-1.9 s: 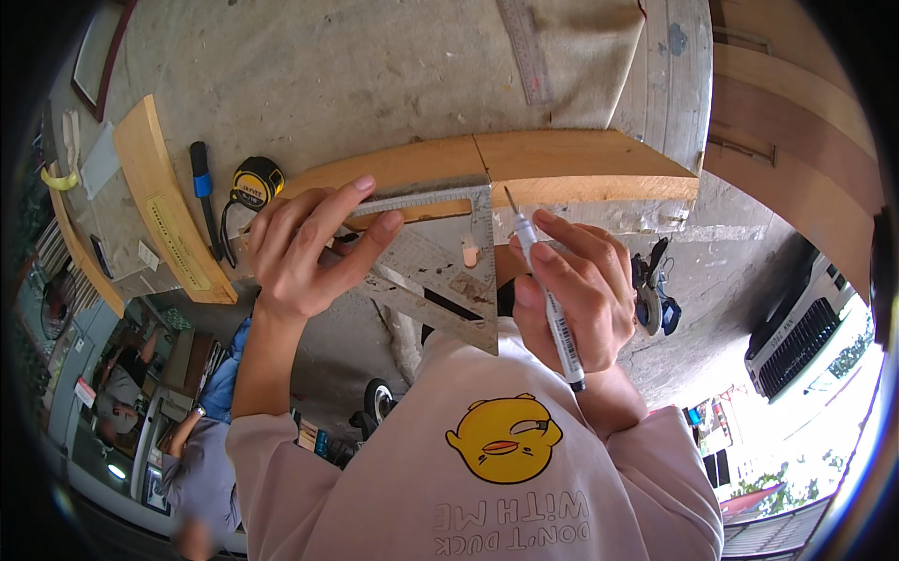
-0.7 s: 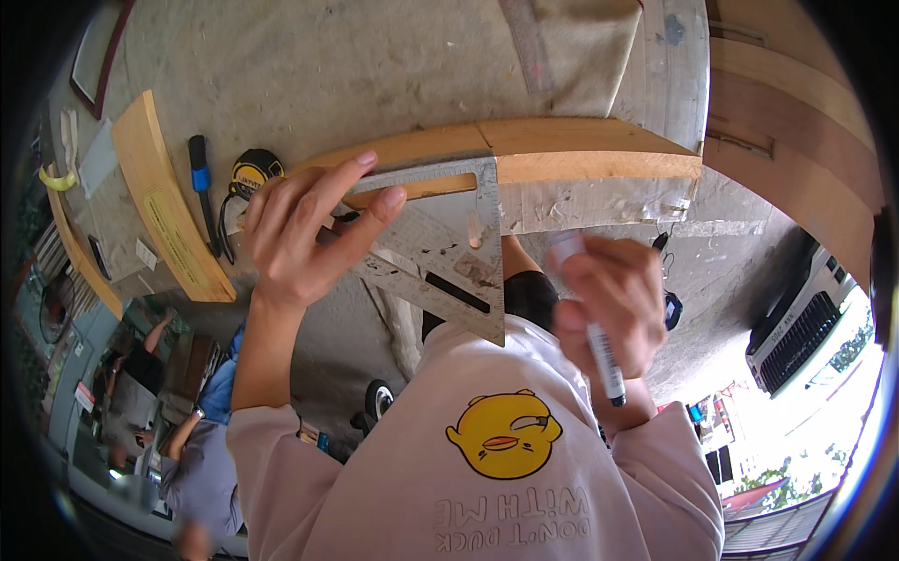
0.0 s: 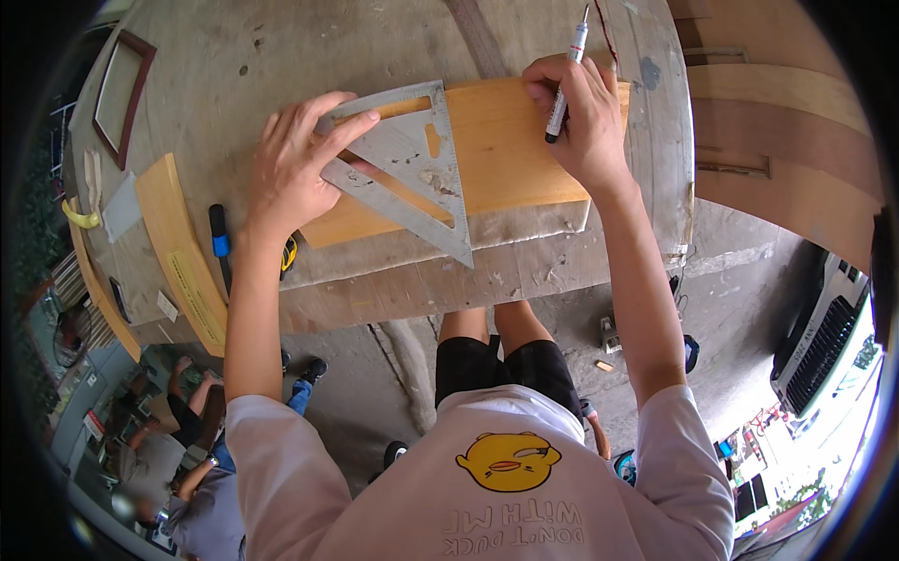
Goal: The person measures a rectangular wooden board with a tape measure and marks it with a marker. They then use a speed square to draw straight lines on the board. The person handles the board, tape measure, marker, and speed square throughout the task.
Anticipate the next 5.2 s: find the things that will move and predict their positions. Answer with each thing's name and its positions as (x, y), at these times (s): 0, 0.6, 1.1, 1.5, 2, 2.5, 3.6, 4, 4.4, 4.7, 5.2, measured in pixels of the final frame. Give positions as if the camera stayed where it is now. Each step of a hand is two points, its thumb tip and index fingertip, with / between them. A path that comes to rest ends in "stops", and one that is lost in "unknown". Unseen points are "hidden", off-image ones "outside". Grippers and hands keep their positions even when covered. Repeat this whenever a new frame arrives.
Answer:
rectangular wooden board: (471, 151) (461, 143) (467, 146) (466, 145) (469, 147) (465, 146) (465, 146) (465, 146) (462, 146) (451, 101) (425, 52)
metal speed square: (410, 157) (407, 149) (409, 158) (407, 146) (407, 145) (404, 167) (407, 152) (405, 146) (399, 142) (407, 104) (384, 14)
white marker pen: (567, 81) (551, 180) (507, 264) (514, 275) (518, 274) (544, 236) (493, 232) (609, 268) (571, 173) (600, 115) (566, 19)
left hand: (355, 165)/(377, 111) (403, 210)/(383, 108) (358, 125)/(369, 108) (365, 128)/(378, 103) (384, 144)/(378, 106) (440, 239)/(431, 155) (446, 218)/(433, 136) (441, 234)/(443, 166) (419, 217)/(428, 182) (405, 164)/(400, 117) (376, 31)/(374, 26)
right hand: (544, 88)/(538, 80) (503, 195)/(512, 167) (462, 261)/(470, 243) (467, 268)/(475, 265) (464, 272)/(479, 265) (476, 278)/(497, 230) (473, 229)/(477, 195) (577, 242)/(593, 216) (542, 197)/(551, 161) (557, 127)/(572, 94) (507, 50)/(547, 6)

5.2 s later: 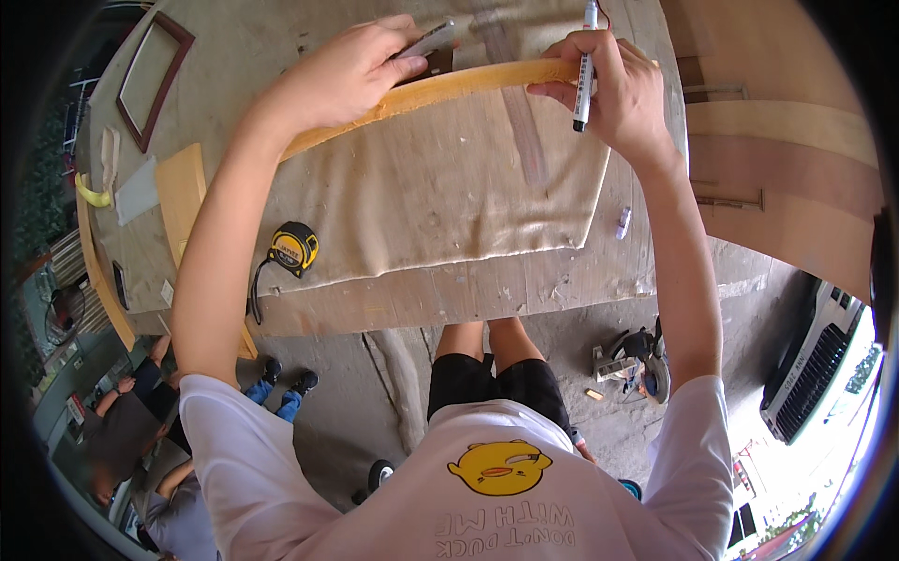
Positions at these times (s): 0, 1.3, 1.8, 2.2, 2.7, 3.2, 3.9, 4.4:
rectangular wooden board: (464, 81) (465, 94) (460, 87) (465, 92) (469, 101) (466, 100) (472, 102) (473, 84)
metal speed square: (428, 42) (407, 169) (433, 159) (424, 172) (428, 192) (427, 190) (424, 188) (421, 181)
white marker pen: (586, 65) (531, 113) (548, 101) (560, 129) (558, 136) (559, 134) (557, 116) (549, 86)
left hand: (425, 57)/(419, 52) (474, 303)/(486, 252) (431, 134)/(432, 91) (425, 145)/(431, 111) (431, 141)/(431, 116) (434, 133)/(431, 112) (436, 113)/(424, 102) (442, 70)/(423, 74)
right hand: (534, 88)/(572, 52) (519, 127)/(485, 83) (513, 118)/(495, 72) (507, 143)/(539, 116) (511, 147)/(530, 117) (509, 144)/(542, 124) (509, 126)/(543, 108) (508, 80)/(532, 70)

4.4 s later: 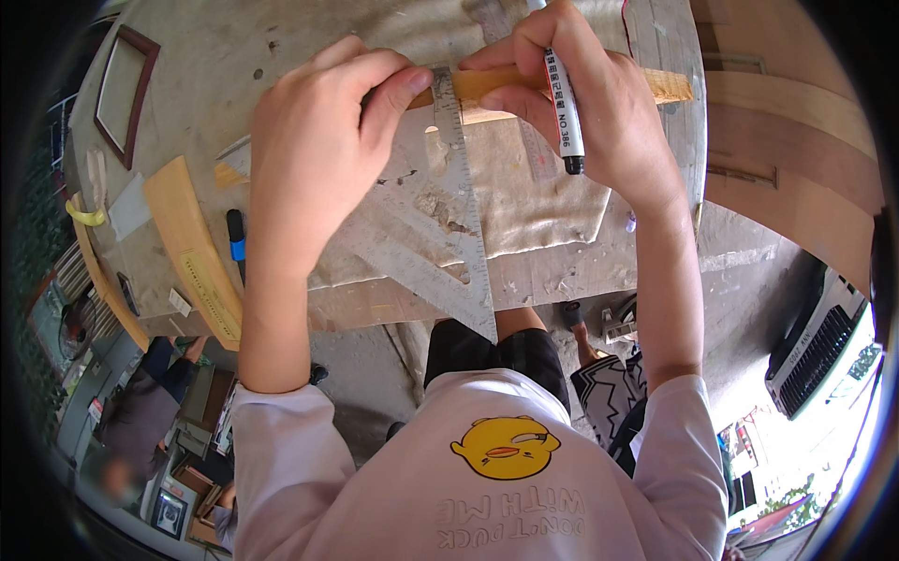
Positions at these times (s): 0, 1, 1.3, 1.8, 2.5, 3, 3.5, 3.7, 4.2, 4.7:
rectangular wooden board: (466, 90) (423, 184) (424, 179) (471, 140) (459, 141) (466, 88) (439, 115) (436, 126) (423, 113) (430, 96)
metal speed square: (414, 203) (399, 204) (437, 248) (432, 236) (429, 238) (411, 128) (390, 161) (402, 258) (431, 241) (428, 241)
white marker pen: (559, 91) (605, 129) (590, 156) (537, 234) (604, 278) (570, 38) (586, 72) (597, 94) (579, 59) (546, 15)
left hand: (427, 75)/(405, 79) (468, 127)/(444, 128) (444, 136)/(425, 135) (441, 137)/(425, 133) (434, 125)/(420, 126) (422, 13)/(395, 20) (398, 154)/(362, 115) (381, 226)/(352, 194) (429, 187)/(423, 182) (423, 190)/(420, 184)
right hand: (509, 85)/(538, 72) (537, 127)/(578, 114) (509, 151)/(542, 108) (486, 198)/(513, 173) (545, 228)/(566, 200) (558, 28)/outside (563, 55)/(553, 36) (578, 67)/(570, 62) (572, 37)/(555, 20) (557, 18)/outside

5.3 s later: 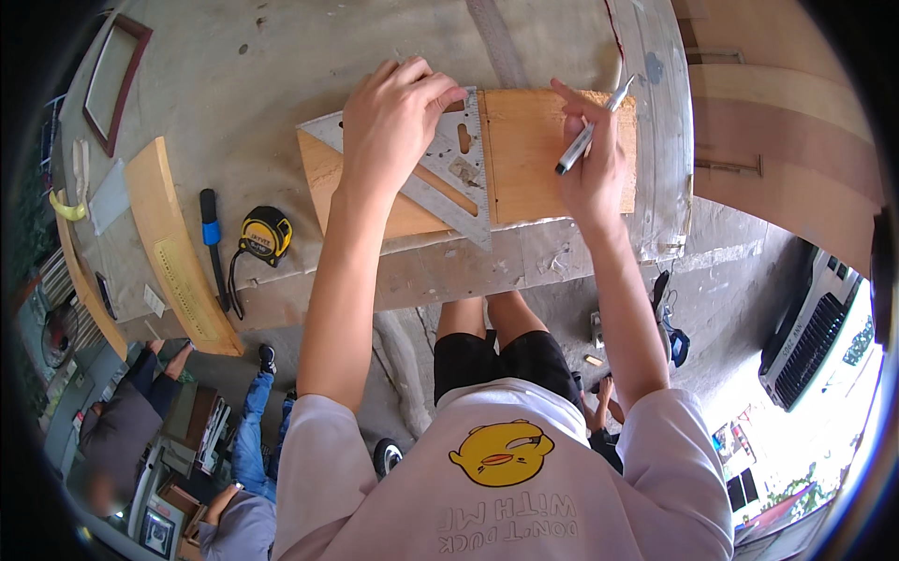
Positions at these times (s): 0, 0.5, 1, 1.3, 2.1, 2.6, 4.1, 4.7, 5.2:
metal speed square: (433, 161) (440, 159) (447, 160) (449, 155) (414, 159) (391, 150) (437, 153) (433, 154) (430, 153)
white marker pen: (593, 126) (584, 147) (581, 146) (579, 144) (496, 101) (360, 102) (522, 104) stops
left hand: (451, 91)/(448, 88) (465, 96)/(454, 92) (469, 100)/(456, 97) (494, 164)/(473, 100) (472, 236)/(478, 156) (473, 224)/(488, 161) (461, 222)/(478, 146) (462, 228)/(479, 144) (477, 227)/(476, 143)
right hand: (567, 121)/(568, 103) (563, 139)/(562, 126) (559, 143)/(556, 117) (556, 141)/(554, 110) (486, 111)/(467, 82) (373, 119)/(342, 109) (496, 110)/(504, 96) (498, 99)/(509, 91) (504, 102)/(512, 93)

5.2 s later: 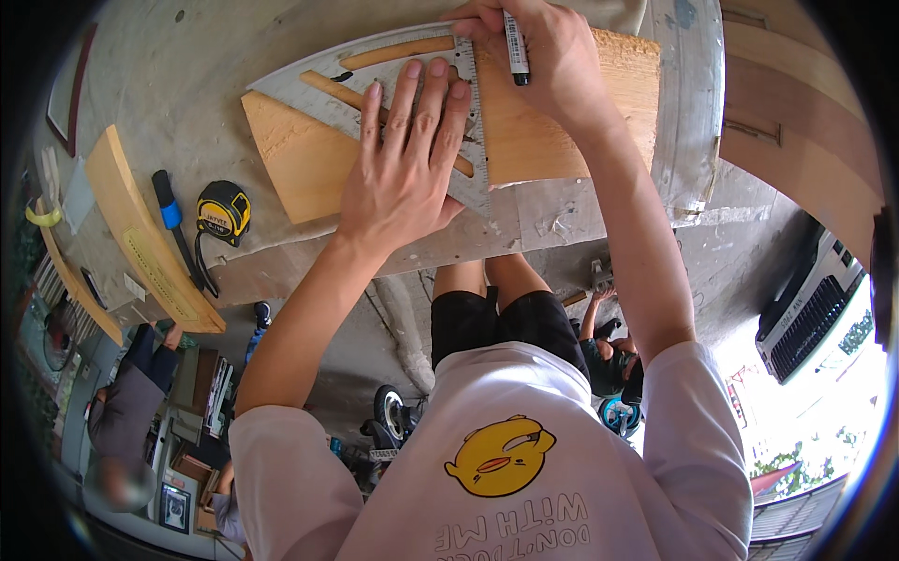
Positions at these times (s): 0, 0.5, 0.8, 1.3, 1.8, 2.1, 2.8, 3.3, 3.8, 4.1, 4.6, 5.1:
rectangular wooden board: (487, 112) (487, 112) (487, 112) (487, 112) (487, 112) (487, 112) (487, 112) (487, 112) (487, 112) (481, 107) (458, 102) (475, 75)
metal speed square: (400, 98) (406, 98) (407, 97) (393, 98) (398, 98) (399, 98) (399, 93) (400, 96) (403, 95) (401, 98) (350, 119) (390, 138)
white marker pen: (514, 42) (512, 47) (513, 48) (592, 78) (527, 96) (527, 125) (541, 112) (520, 154) (614, 185) (583, 164) (572, 121) (632, 53)
left hand: (465, 182)/(459, 83) (473, 182)/(450, 84) (473, 181)/(450, 85) (457, 185)/(454, 90) (452, 186)/(458, 91) (450, 190)/(458, 90) (451, 186)/(459, 88) (455, 197)/(455, 113) (461, 191)/(471, 105) (420, 154)/(472, 119) (382, 132)/(412, 111) (436, 194)/(474, 183)
right hand: (494, 33)/(504, 22) (490, 28)/(498, 19) (489, 24)/(499, 21) (541, 47)/(560, 26) (492, 77)/(501, 49) (496, 107)/(501, 77) (506, 101)/(518, 66) (497, 140)/(497, 108) (586, 169)/(587, 161) (550, 175)/(570, 165) (564, 153)/(573, 134) (601, 127)/(599, 51)

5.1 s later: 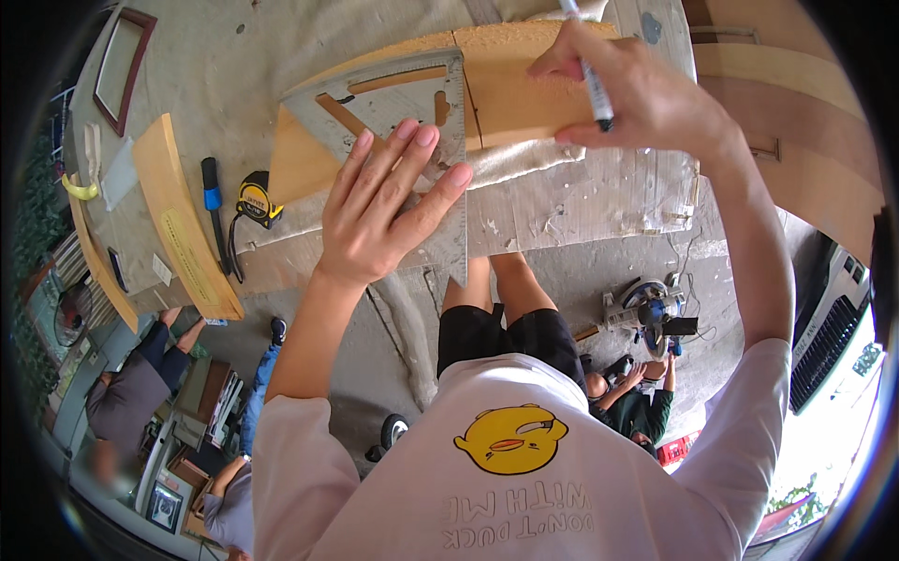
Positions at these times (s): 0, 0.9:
rectangular wooden board: (471, 91) (448, 65)
metal speed square: (405, 133) (398, 115)
white marker pen: (589, 63) (547, 67)
left hand: (439, 182)/(465, 164) (405, 148)/(443, 103)
right hand: (573, 128)/(560, 64) (552, 83)/(548, 71)

